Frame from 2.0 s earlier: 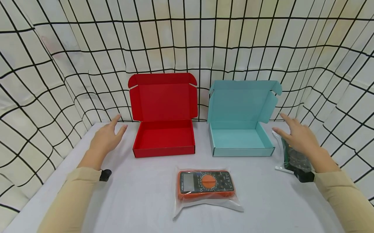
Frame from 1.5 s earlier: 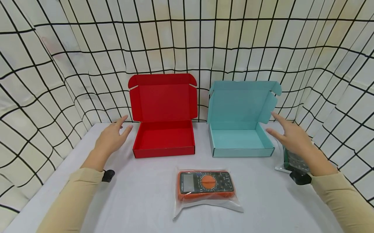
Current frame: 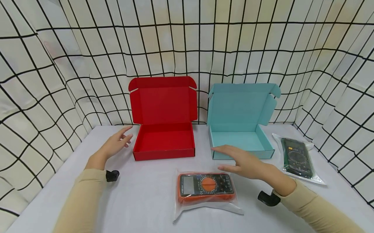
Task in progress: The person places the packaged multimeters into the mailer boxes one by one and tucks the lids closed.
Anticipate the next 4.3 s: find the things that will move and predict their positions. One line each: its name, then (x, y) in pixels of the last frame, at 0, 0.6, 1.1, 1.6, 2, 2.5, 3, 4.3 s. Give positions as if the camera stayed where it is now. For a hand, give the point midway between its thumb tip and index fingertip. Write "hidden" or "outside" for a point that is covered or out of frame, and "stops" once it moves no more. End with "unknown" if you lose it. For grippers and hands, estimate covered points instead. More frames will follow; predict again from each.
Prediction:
orange multimeter in clear plastic bag: (207, 188) (207, 188) (205, 189) (205, 189) (205, 188) (205, 186) (204, 180) (198, 153)
left hand: (127, 131) (130, 135) (130, 139) stops
right hand: (206, 158) (193, 184) (191, 189) (191, 191) (191, 191) (193, 189) (193, 182) (188, 156)

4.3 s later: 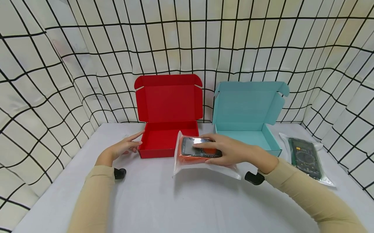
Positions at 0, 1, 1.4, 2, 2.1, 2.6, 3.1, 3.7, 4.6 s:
orange multimeter in clear plastic bag: (203, 152) (194, 146) (190, 142) (184, 136) (184, 136) (181, 136) (176, 136) (173, 132) (173, 133)
right hand: (193, 155) (183, 148) (179, 144) (173, 138) (173, 138) (170, 137) (165, 137) stops

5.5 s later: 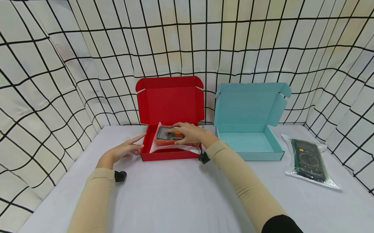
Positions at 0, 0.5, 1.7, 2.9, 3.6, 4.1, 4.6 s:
left hand: (139, 139) (138, 139) (138, 139) (138, 139) (138, 140) (135, 123) (129, 112)
right hand: (164, 138) (163, 139) (161, 140) (162, 143) (169, 142) (181, 123) (192, 113)

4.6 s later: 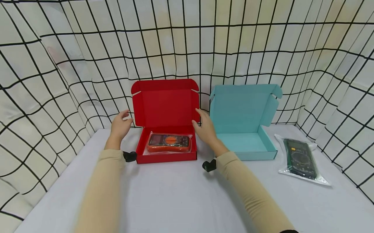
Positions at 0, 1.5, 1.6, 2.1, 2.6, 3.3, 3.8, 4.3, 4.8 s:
left hand: (124, 114) (131, 116) (131, 117) (131, 119) (130, 121) (128, 124) (128, 125) (129, 125) (125, 121)
right hand: (187, 114) (187, 116) (187, 117) (188, 119) (188, 119) (187, 123) stops

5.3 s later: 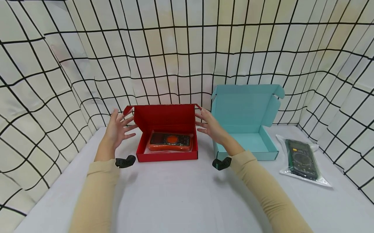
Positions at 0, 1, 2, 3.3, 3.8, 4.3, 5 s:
red cardboard mailer box: (166, 131) (166, 131) (167, 132) (167, 135) (167, 138) stops
left hand: (119, 109) (127, 108) (126, 116) (131, 126) (132, 129) (133, 131) (134, 134)
right hand: (192, 110) (188, 107) (188, 115) (190, 125) (189, 129) (188, 132) (187, 135)

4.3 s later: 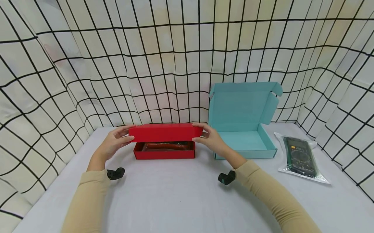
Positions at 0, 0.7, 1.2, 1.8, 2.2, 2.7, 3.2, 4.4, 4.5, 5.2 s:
left hand: (130, 131) (131, 134) (133, 136) (137, 137) (141, 137) (142, 139) unknown
right hand: (186, 131) (184, 135) (181, 138) (180, 142) (179, 146) (179, 148) (181, 152) (188, 156) (188, 156) (188, 160)

